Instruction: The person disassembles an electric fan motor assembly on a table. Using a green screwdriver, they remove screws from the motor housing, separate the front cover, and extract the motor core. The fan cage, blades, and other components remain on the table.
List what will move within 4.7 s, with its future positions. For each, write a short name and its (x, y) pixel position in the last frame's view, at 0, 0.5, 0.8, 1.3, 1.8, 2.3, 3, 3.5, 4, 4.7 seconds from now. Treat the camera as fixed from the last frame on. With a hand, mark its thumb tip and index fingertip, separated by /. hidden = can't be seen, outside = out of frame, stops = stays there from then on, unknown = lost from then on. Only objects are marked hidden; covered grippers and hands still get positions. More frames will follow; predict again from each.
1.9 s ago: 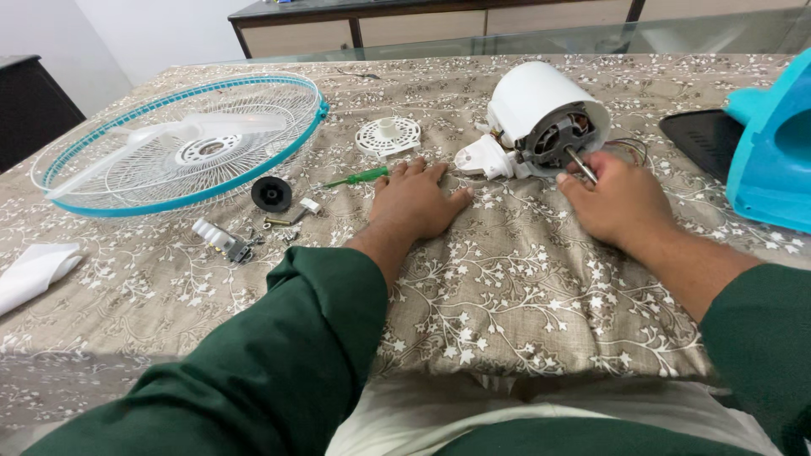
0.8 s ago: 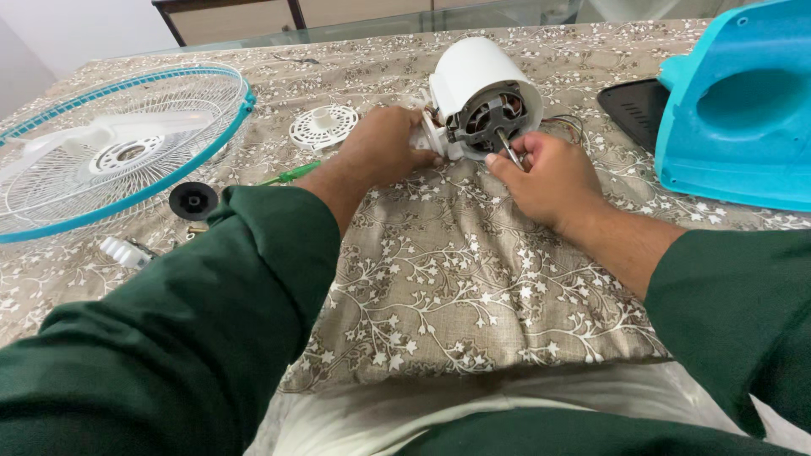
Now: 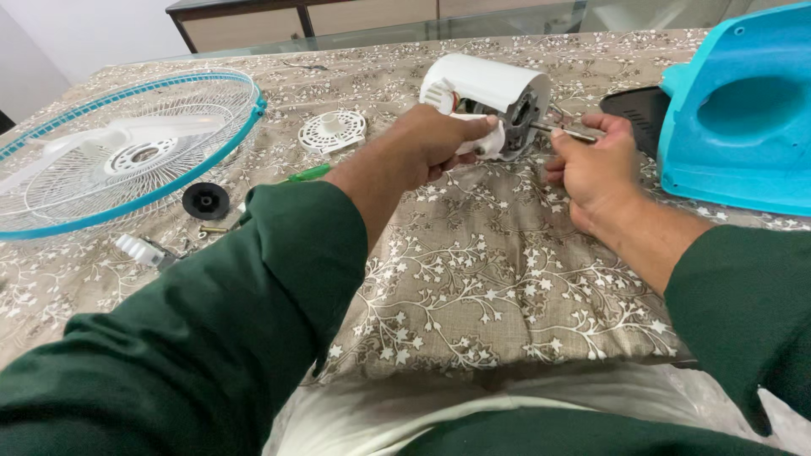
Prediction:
white vented motor housing: (482, 89) (476, 103) (482, 119) (479, 119) (519, 90) (494, 86) (488, 77) (476, 77) (481, 78) (463, 86)
fan motor with bracket and wires: (513, 122) (508, 123) (517, 161) (507, 162) (555, 146) (523, 122) (501, 116) (497, 119) (499, 122) (488, 123)
left hand: (492, 121)/(479, 139) (525, 135)/(553, 150) (525, 177)/(507, 206) (459, 155)/(431, 159) (497, 135)/(409, 88) (513, 147)/(404, 69) (433, 122)/(406, 107) (425, 153)/(394, 126) (411, 116)/(412, 131) (426, 111)/(413, 114)
right hand: (553, 132)/(584, 117) (570, 111)/(567, 113) (543, 132)/(553, 122) (521, 137)/(545, 127) (595, 94)/(562, 109) (564, 109)/(538, 119) (513, 165)/(517, 175) (516, 155)/(532, 173) (533, 149)/(534, 150) (524, 148)/(530, 145)

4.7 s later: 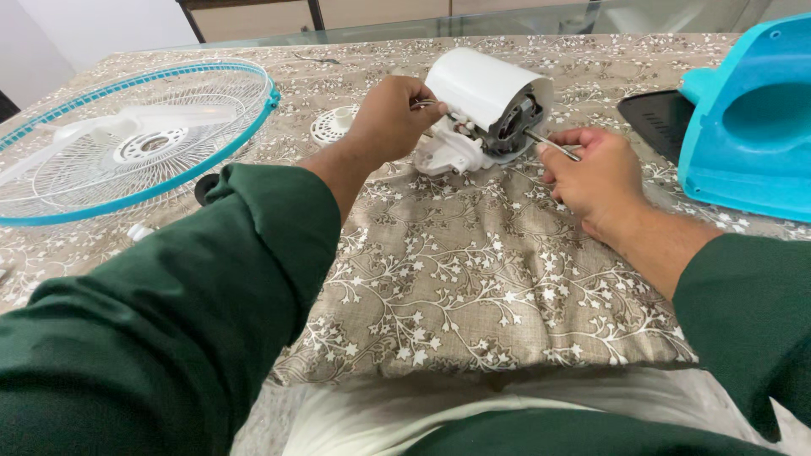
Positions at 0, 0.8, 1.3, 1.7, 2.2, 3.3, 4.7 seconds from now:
white vented motor housing: (483, 86) (494, 86) (473, 99) (473, 98) (473, 98) (468, 104) (494, 135)
fan motor with bracket and wires: (507, 124) (513, 125) (504, 130) (506, 128) (506, 129) (512, 126) (527, 169)
left hand: (444, 111)/(430, 113) (443, 101)/(431, 98) (381, 156)/(379, 156) (382, 87)/(394, 107) (389, 95)/(412, 95) (493, 193)/(484, 202) (462, 149)/(419, 146)
right hand: (542, 151)/(547, 148) (549, 143)/(546, 155) (548, 145)/(545, 154) (550, 145)/(548, 151) (549, 142)/(550, 151) (506, 163)/(523, 167) (546, 139)/(562, 150)

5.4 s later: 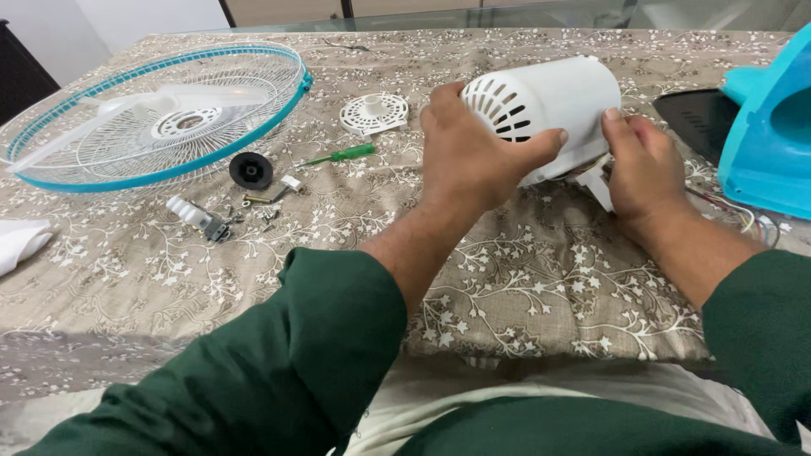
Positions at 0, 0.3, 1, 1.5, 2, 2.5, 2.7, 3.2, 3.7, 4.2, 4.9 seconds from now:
white vented motor housing: (542, 117) (537, 128) (514, 133) (515, 133) (523, 132) (511, 121) (512, 110) stops
fan motor with bracket and wires: (585, 168) (585, 178) (568, 153) hidden hidden hidden hidden (436, 96) stops
left hand: (555, 142)/(450, 96) (550, 146)/(444, 106) (521, 131)/(426, 151) (531, 148)/(489, 175) (517, 159)/(503, 201) (511, 164)/(510, 191) (514, 156)/(511, 185) (532, 165)/(505, 186) (511, 142)/(523, 172) (521, 161)/(511, 163) (519, 158)/(503, 170)
right hand: (611, 117)/(606, 143) (598, 131)/(594, 142) (615, 128)/(627, 147) (583, 115)/(584, 114) (591, 69)/(570, 105) (534, 185)/(544, 100) (536, 172)/(546, 82) (534, 171)/(557, 81) (537, 164)/(566, 74) stops

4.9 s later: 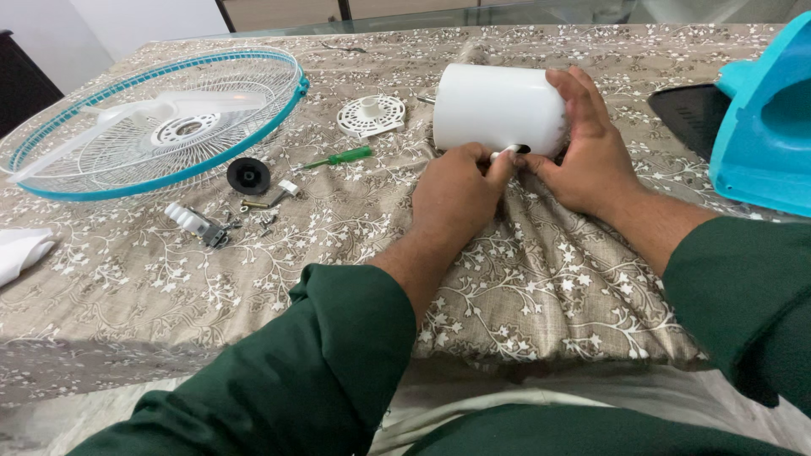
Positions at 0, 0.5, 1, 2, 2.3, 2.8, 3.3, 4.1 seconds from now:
white vented motor housing: (501, 110) (499, 110) (501, 114) (495, 108) (495, 113) (493, 113) (490, 115) (487, 136)
fan motor with bracket and wires: (427, 100) (425, 100) (426, 102) (423, 107) (425, 106) (425, 103) (421, 104) (487, 74)
white oscillation knob pin: (503, 153) (506, 154) (505, 159) (500, 169) (485, 167) (326, 172) (292, 203) (297, 207)
left hand: (506, 159)/(492, 170) (510, 162)/(496, 162) (511, 169)/(498, 165) (485, 169)/(489, 161) (486, 179)/(474, 171) (330, 182)/(321, 177) (301, 209)/(275, 189) (461, 104)/(385, 117)
right hand: (521, 164)/(552, 75) (521, 166)/(552, 74) (523, 171)/(546, 81) (518, 165)/(520, 78) (519, 166)/(518, 76) (515, 167)/(520, 78) (514, 173)/(521, 81) (493, 209)/(507, 150)

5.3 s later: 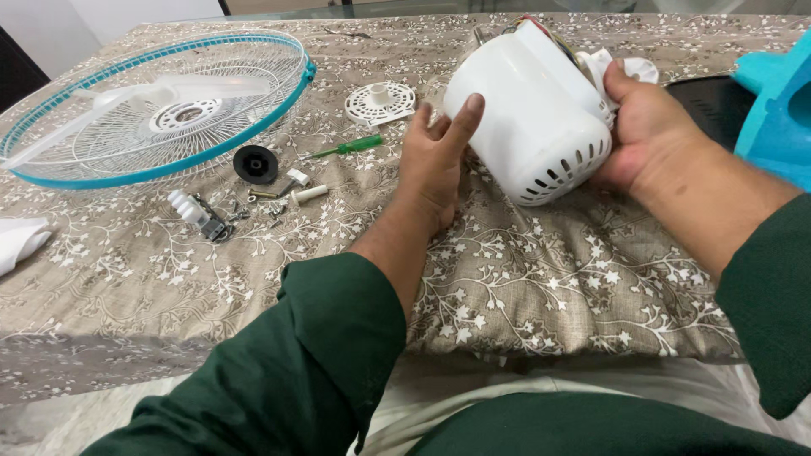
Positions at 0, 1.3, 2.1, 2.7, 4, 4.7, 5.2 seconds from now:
white vented motor housing: (530, 117) (557, 111) (500, 118) (426, 110) (477, 46) (451, 55) (451, 55)
fan motor with bracket and wires: (558, 41) (626, 59) (608, 51) (594, 57) (593, 64) (591, 64) (550, 71)
left hand: (480, 99)/(425, 101) (537, 169)/(496, 73) (429, 111)/(440, 91) (424, 23)/(390, 79) (493, 55)/(429, 34) (543, 154)/(526, 151) (408, 141)/(400, 144)
right hand: (611, 65)/(561, 72) (634, 95)/(606, 106) (655, 93)/(652, 108) (652, 97)/(647, 111) (654, 97)/(645, 115) (650, 100)/(646, 116) (624, 94)/(608, 97)

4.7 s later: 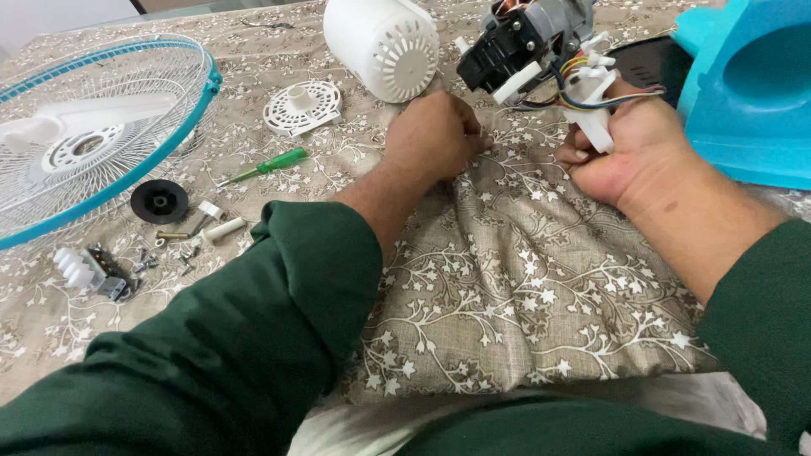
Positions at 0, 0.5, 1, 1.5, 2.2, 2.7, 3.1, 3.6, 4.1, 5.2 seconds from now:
fan motor with bracket and wires: (530, 38) (486, 51) (392, 137) (394, 140) (408, 145) (429, 144) (416, 153) (411, 154) (404, 156) (418, 152)
left hand: (489, 148)/(471, 145) (327, 157)/(322, 159) outside (309, 234)/(271, 180) (424, 221)/(349, 114) (429, 222)/(372, 121) (429, 217)/(367, 103) (435, 217)/(369, 114) (444, 222)/(359, 134) (422, 216)/(363, 122)
right hand: (600, 73)/(596, 93) (570, 69)/(553, 75) (477, 93)/(463, 117) (473, 85)/(466, 109) (480, 67)/(486, 101) (544, 116)/(548, 114) (581, 150)/(571, 141) (594, 79)/(577, 88) (484, 152)/(506, 148) (465, 202)/(492, 164)

